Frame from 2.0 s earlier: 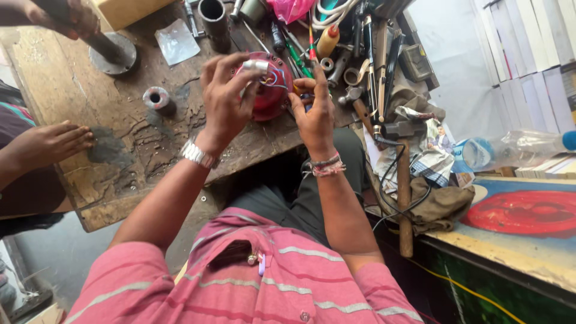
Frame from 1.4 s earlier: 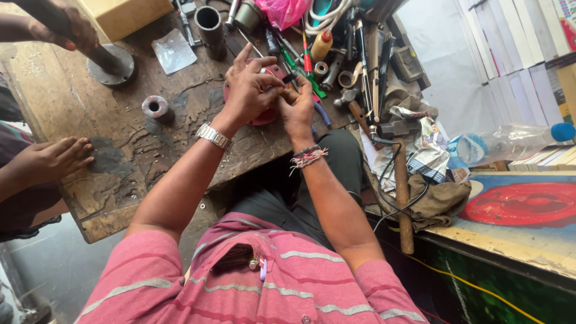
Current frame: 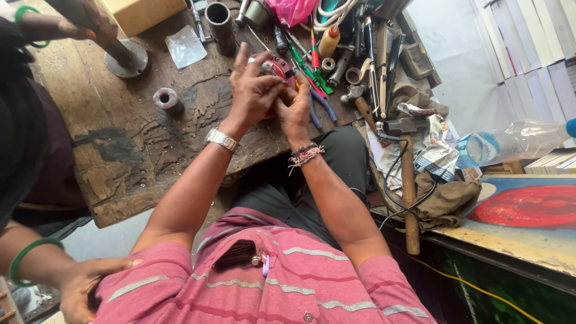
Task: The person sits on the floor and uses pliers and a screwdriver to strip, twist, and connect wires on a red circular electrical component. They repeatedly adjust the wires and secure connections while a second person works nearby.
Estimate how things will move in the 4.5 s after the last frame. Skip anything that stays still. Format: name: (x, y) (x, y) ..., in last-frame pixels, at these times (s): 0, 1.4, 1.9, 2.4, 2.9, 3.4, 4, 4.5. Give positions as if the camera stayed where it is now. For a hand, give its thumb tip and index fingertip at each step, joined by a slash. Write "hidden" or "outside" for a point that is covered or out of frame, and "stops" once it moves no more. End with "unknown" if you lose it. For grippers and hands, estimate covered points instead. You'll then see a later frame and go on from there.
small piece of black electrical tape: hidden (301, 73) (304, 76) (306, 78) (299, 79) (296, 79) (292, 86) (288, 92)
right hand: (269, 86)/(296, 61) (293, 85)/(305, 64) (289, 88)/(296, 65) (305, 82)/(307, 69) (290, 83)/(297, 70) (287, 83)/(300, 64) (288, 91)/(290, 85) (292, 93)/(294, 78)

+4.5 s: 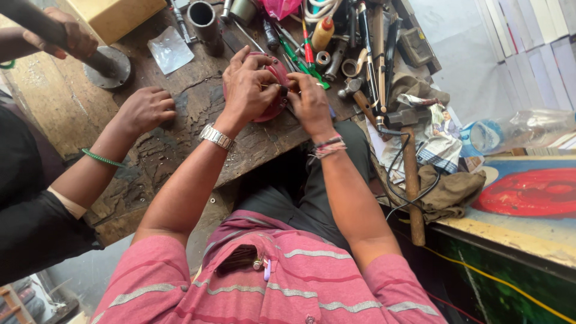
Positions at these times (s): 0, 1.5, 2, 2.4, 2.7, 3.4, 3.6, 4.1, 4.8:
right hand: (288, 91)/(290, 75) (286, 87)/(283, 85) (286, 85)/(287, 81) (286, 90)/(287, 82) (279, 85)/(275, 84) (284, 89)/(287, 82) stops

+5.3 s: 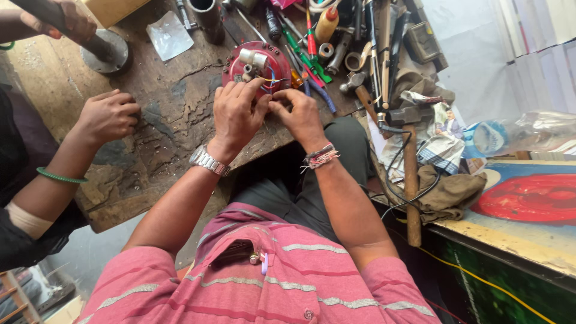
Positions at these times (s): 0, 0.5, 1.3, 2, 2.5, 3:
left hand: (267, 95)/(262, 80) (265, 102)/(270, 99) (239, 103)/(231, 87) (246, 71)/(234, 49) (250, 77)/(234, 42) (290, 158)/(282, 136)
right hand: (271, 103)/(277, 96) (275, 95)/(276, 78) (269, 96)/(270, 91) (316, 85)/(269, 78) (312, 73)/(311, 67) (277, 104)/(276, 92)

